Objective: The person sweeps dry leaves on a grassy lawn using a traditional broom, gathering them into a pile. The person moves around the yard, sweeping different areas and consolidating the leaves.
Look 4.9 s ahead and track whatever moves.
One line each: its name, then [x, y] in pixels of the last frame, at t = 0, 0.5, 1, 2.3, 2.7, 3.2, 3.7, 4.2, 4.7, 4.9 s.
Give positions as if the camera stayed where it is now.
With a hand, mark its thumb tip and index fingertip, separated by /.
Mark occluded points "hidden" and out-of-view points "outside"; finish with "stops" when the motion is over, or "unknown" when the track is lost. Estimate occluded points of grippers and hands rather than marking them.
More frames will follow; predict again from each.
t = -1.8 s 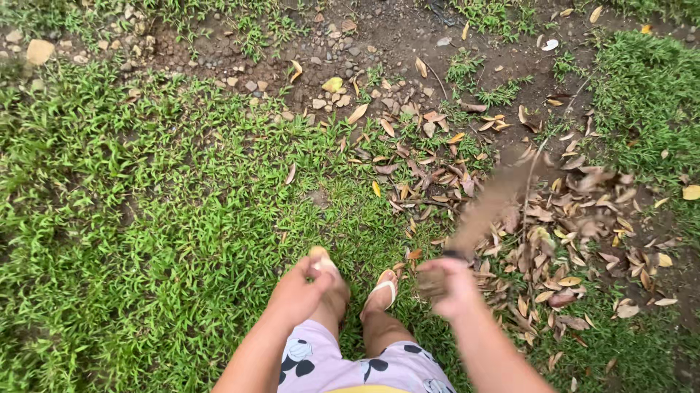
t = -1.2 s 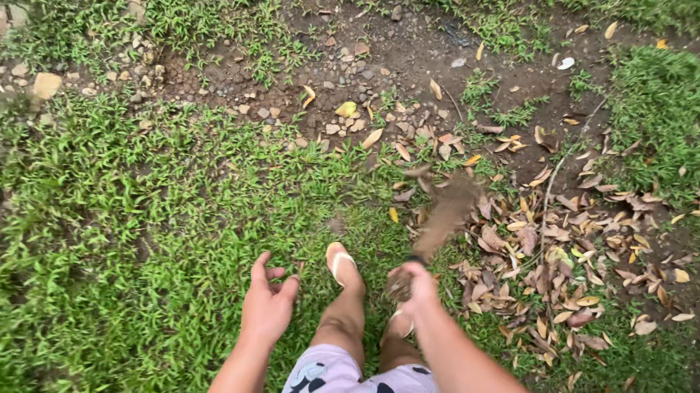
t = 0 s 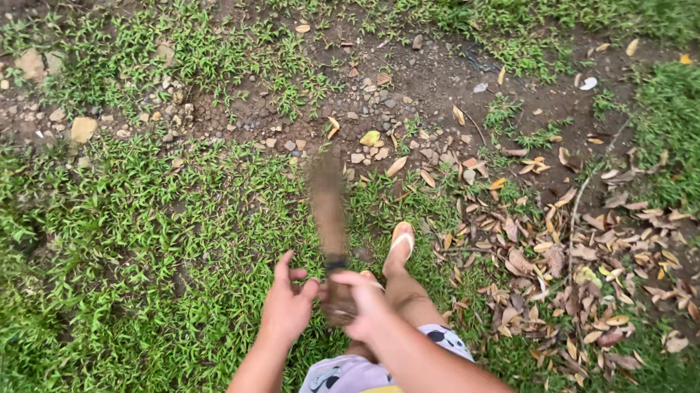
brown stick broom: [331, 231] [364, 233] [474, 184] [286, 247] [349, 140] [347, 119] [294, 63] [585, 152] [473, 153] [619, 174]
left hand: [313, 283]/[286, 254] [283, 253]/[245, 232] [307, 214]/[269, 193] [244, 192]/[194, 175] [231, 226]/[232, 223] [217, 183]/[213, 175] [239, 121]/[234, 112] [337, 85]/[332, 78] [416, 53]/[412, 43] [407, 46]/[406, 37]
right hand: [336, 276]/[333, 279] [330, 289]/[328, 295] [441, 211]/[439, 215] [310, 266]/[311, 278] [314, 209]/[317, 213] [340, 137]/[336, 144] [311, 90]/[299, 97] [524, 160]/[515, 160] [496, 166]/[485, 171] [556, 177]/[553, 184]

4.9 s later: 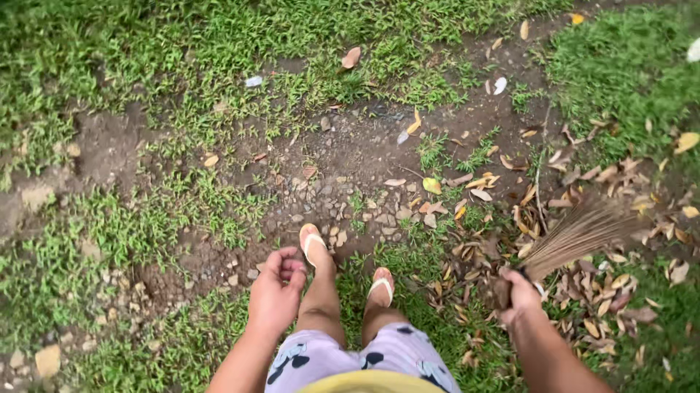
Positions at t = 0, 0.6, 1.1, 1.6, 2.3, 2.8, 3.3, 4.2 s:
brown stick broom: [558, 249] [390, 203] [346, 176] [269, 151] [209, 150] [199, 51] outside [302, 21]
broad yellow leaf: [431, 186] [431, 186] [513, 193] hidden hidden hidden hidden hidden
small white plastic scrap: [254, 81] [254, 81] [254, 81] [254, 81] [254, 81] [254, 81] outside outside
left hand: [302, 271]/[299, 253] [275, 227]/[270, 208] [231, 215]/[229, 201] [146, 227]/[150, 227] [103, 217]/[114, 217] [106, 123]/[116, 126] [160, 17]/[161, 22] outside
right hand: [503, 267]/[503, 270] [412, 228]/[406, 234] [337, 227]/[327, 233] [262, 190]/[260, 193] [200, 204]/[205, 209] [223, 69]/[216, 81] [244, 12]/[238, 21] [327, 35]/[317, 54]

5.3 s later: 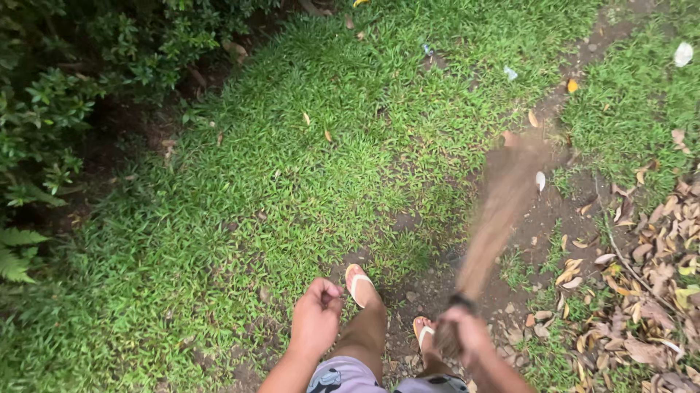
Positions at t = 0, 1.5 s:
brown stick broom: [487, 242] [450, 68]
broad pinkish-brown leaf: [510, 139] [491, 74]
left hand: [336, 299]/[335, 294] [302, 192]/[309, 190]
right hand: [446, 311]/[442, 316] [398, 126]/[397, 128]

